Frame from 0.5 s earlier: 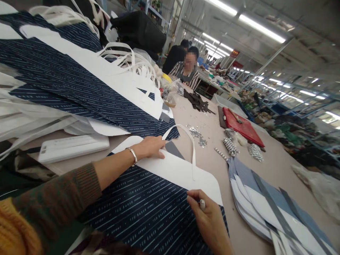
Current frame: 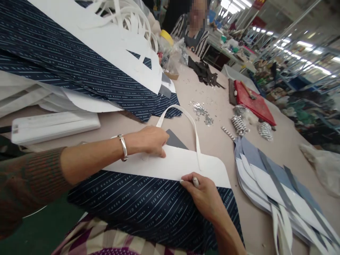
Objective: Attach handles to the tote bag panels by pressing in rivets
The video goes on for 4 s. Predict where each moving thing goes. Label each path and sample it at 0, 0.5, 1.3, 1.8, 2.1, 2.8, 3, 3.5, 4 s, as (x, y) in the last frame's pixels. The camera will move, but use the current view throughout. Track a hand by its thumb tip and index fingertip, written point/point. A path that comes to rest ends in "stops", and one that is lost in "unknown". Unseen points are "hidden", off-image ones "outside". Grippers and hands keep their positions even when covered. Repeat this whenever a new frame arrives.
navy and white tote bag panel with handle: (162, 186) (157, 191) (153, 195) (154, 194) (153, 196) (189, 151) (169, 157) (166, 152) (163, 150)
white-wrapped rivet pressing tool: (195, 183) (190, 185) (182, 190) (181, 191) (185, 190) (234, 181) (248, 178) hidden hidden
left hand: (163, 154)/(161, 144) (165, 160)/(168, 147) (171, 171)/(170, 175) (173, 172)/(171, 175) (172, 174)/(172, 175) (179, 143)/(179, 149) (165, 179)/(177, 167) (169, 184)/(176, 173) (173, 190)/(176, 173)
right hand: (184, 180)/(182, 183) (178, 185)/(175, 188) (176, 187)/(174, 191) (175, 185)/(178, 191) (174, 185)/(182, 193) (243, 187)/(239, 193) (241, 174)/(234, 176) (199, 122)/(200, 121) (199, 119)/(198, 120)

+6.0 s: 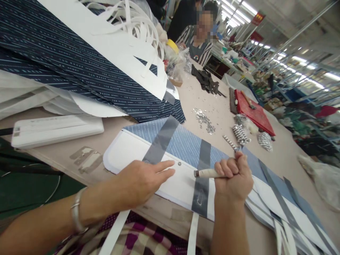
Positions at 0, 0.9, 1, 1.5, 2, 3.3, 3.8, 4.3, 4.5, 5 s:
navy and white tote bag panel with handle: (170, 161) (166, 157) (166, 156) (167, 157) (163, 156) (160, 153) (162, 156) (162, 156) (158, 154) (165, 156)
white-wrapped rivet pressing tool: (215, 173) (199, 165) (199, 165) (200, 161) (196, 157) (190, 154) (178, 145) (174, 147) (184, 150) (203, 184)
right hand: (241, 154)/(237, 155) (217, 153)/(215, 155) (218, 154)/(215, 154) (219, 146)/(214, 148) (206, 145)/(200, 147) (201, 138)/(197, 142) (171, 132)/(167, 138) (163, 139)/(161, 144) (190, 132)/(187, 137) (188, 181)/(191, 175)

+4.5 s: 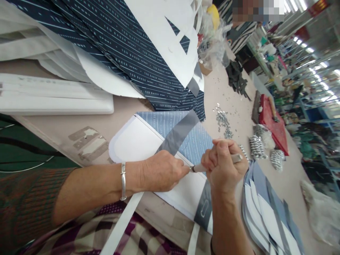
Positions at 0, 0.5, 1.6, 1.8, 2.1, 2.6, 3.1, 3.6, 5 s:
navy and white tote bag panel with handle: (173, 154) (176, 155) (270, 216) (295, 233) (287, 220) stops
navy and white tote bag panel with handle: (138, 39) (138, 39) (138, 39) (138, 39) (138, 39) (138, 39) (138, 39) (138, 39) outside
white-wrapped rivet pressing tool: (214, 164) (218, 203) outside outside (228, 246) (198, 204) (208, 178) (207, 171) hidden
silver rivet stud: hidden hidden (200, 206) (205, 213) (209, 214) hidden hidden hidden hidden
left hand: (179, 175)/(180, 175) (180, 172)/(178, 174) (197, 208)/(222, 175) (198, 208)/(237, 181) (194, 205)/(248, 191) (187, 193)/(232, 173) (198, 175)/(226, 154) (168, 105)/(179, 99) (154, 100)/(159, 100)
right hand: (228, 143)/(221, 148) (202, 195)/(203, 186) unknown

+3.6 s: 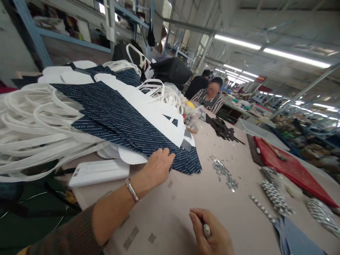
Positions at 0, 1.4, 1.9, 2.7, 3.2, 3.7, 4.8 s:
navy and white tote bag panel with handle: (133, 120) (127, 123) (136, 139) outside outside outside outside
white-wrapped rivet pressing tool: (206, 230) hidden hidden outside outside outside outside
left hand: (166, 166)/(173, 160) (157, 163)/(161, 162) (190, 163)/(185, 171) (167, 180)/(164, 174) (187, 238)/(188, 223) (196, 236)/(197, 218) outside

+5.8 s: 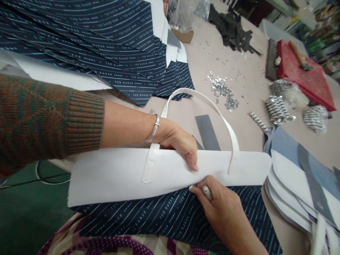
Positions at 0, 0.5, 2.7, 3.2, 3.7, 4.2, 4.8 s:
navy and white tote bag panel with handle: (170, 193) (170, 193) (166, 147) (166, 148) stops
white-wrapped rivet pressing tool: (207, 192) (206, 193) (230, 108) (232, 117) (236, 130) (200, 157) (191, 150)
left hand: (194, 176)/(192, 175) (194, 172)/(193, 175) (171, 181)/(183, 178) unknown
right hand: (193, 186)/(200, 195) (192, 189)/(200, 196) (223, 107)/(224, 105) (216, 105)/(217, 105) (218, 114)/(215, 124) (191, 154)/(191, 161) (191, 151)/(192, 155)

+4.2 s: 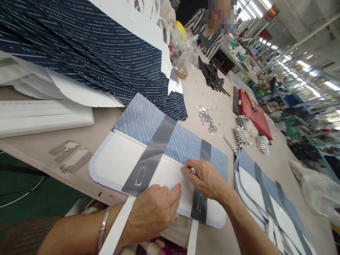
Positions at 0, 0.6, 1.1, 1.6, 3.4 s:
white-wrapped rivet pressing tool: (193, 171) (185, 166) (183, 164) (213, 165) (205, 172)
left hand: (178, 214)/(180, 196) (177, 212)/(178, 198) outside unknown
right hand: (186, 169)/(186, 175) (186, 166)/(186, 170) (185, 167)/(186, 169) (201, 161)/(196, 163) (228, 160)/(221, 159)

